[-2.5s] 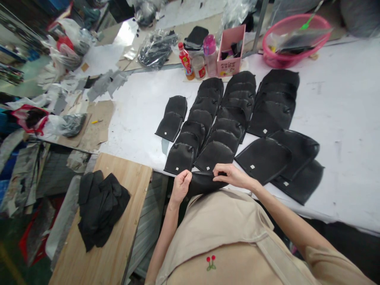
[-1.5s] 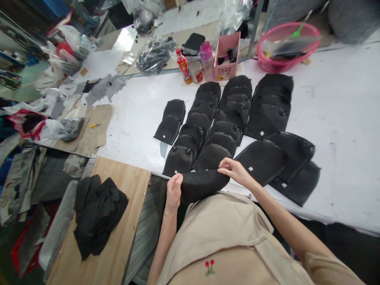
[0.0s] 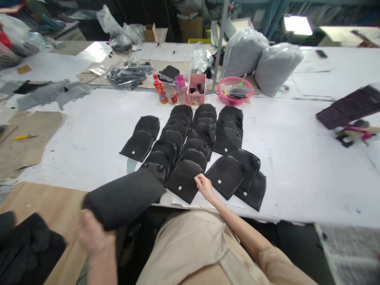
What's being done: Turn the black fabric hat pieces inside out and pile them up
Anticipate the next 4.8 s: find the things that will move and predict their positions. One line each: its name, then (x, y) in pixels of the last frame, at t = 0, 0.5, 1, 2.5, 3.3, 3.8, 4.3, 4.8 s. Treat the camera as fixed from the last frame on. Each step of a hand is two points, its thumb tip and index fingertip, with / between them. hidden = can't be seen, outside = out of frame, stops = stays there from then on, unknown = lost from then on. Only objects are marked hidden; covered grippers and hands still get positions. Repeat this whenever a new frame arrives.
black fabric hat piece: (226, 175) (224, 175) (227, 172) (173, 193) (170, 194) (166, 191) (170, 198) (163, 197)
right hand: (196, 177)/(196, 182) (233, 166)/(241, 160) (235, 171)/(234, 170) (194, 174)/(193, 177) (181, 184)/(180, 181) (183, 180)/(182, 173) (180, 180)/(176, 177) (186, 176)/(184, 165)

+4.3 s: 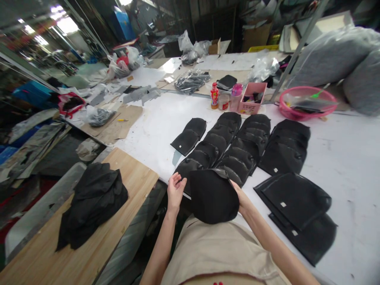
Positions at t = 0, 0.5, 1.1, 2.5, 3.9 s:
black fabric hat piece: (214, 196) (207, 192) (208, 197) (212, 206) (213, 209)
left hand: (185, 178)/(181, 175) (187, 181)/(189, 183) (186, 182)/(187, 187) (206, 189)/(204, 197) (212, 195)/(210, 197)
right hand: (224, 183)/(218, 180) (231, 182)/(228, 171) (225, 180)/(229, 184) (215, 189)/(219, 189) (217, 199)/(216, 202)

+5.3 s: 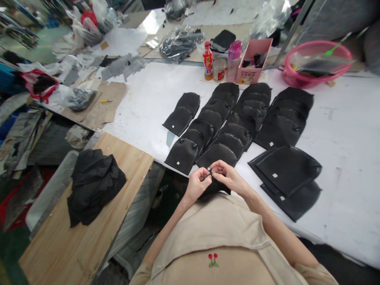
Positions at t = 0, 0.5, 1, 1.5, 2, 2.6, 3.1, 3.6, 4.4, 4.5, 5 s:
black fabric hat piece: (214, 185) (213, 187) (213, 185) (213, 184) (207, 181) (209, 177) (209, 177) (207, 177) (205, 180) stops
left hand: (211, 176)/(209, 179) (211, 176)/(209, 180) (211, 176)/(210, 177) (214, 179)/(212, 178) (207, 174)/(203, 177) (198, 170)/(195, 174) (195, 167)/(194, 173) (192, 169)/(192, 170) (205, 174)/(201, 179) stops
right hand: (213, 174)/(211, 170) (216, 179)/(215, 174) (215, 177)/(217, 177) (215, 175)/(217, 177) (215, 177)/(217, 175) (221, 169)/(224, 175) (220, 167)/(224, 172) (219, 166)/(221, 170) (212, 178)/(215, 175) stops

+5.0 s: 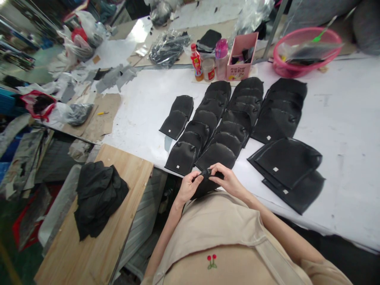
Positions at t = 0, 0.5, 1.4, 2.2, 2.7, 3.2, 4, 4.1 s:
black fabric hat piece: (205, 183) (205, 184) (211, 185) stops
left hand: (203, 176)/(202, 181) (206, 172)/(206, 177) (211, 176)/(208, 179) (211, 177)/(210, 180) (211, 177)/(210, 180) (208, 175)/(208, 178) (211, 175)/(211, 179) (211, 175)/(211, 179)
right hand: (210, 177)/(214, 177) (211, 177)/(209, 180) (210, 175)/(211, 171) (215, 175)/(212, 172) (216, 185)/(218, 183) (216, 188)/(215, 178) (215, 179)/(215, 180) (215, 176)/(217, 178)

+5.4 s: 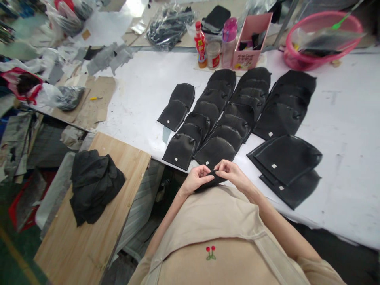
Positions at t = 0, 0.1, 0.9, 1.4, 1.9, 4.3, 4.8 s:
black fabric hat piece: (211, 180) (211, 181) (205, 177) (206, 174) (209, 169) hidden (90, 186)
black fabric hat piece: (286, 158) (286, 158) (286, 158) (286, 158) (286, 158) (288, 156) (272, 154)
left hand: (215, 177)/(211, 176) (215, 177)/(210, 176) (205, 171)/(203, 174) (194, 165)/(192, 171) (194, 161)/(192, 167) (211, 159)/(209, 163) (226, 174)/(227, 171)
right hand: (216, 173)/(222, 174) (216, 173)/(222, 174) (215, 172)/(220, 173) (224, 165)/(228, 165) (232, 150)/(230, 157) (266, 165)/(271, 161) unknown

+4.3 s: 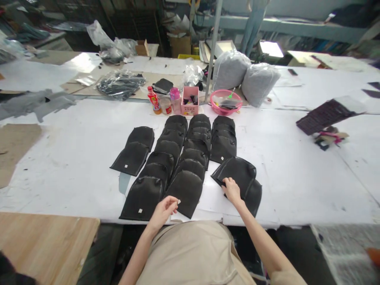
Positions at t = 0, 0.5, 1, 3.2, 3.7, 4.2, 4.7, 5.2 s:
black fabric hat piece: (235, 174) (224, 177) (210, 180) hidden (48, 276) (103, 252) (98, 239) (123, 233)
left hand: (180, 197)/(179, 202) (198, 207)/(198, 204) (216, 192)/(214, 180) (153, 225)/(151, 216) (102, 238)/(129, 208) (104, 224)/(114, 214) (106, 223)/(112, 213) (110, 224)/(118, 214)

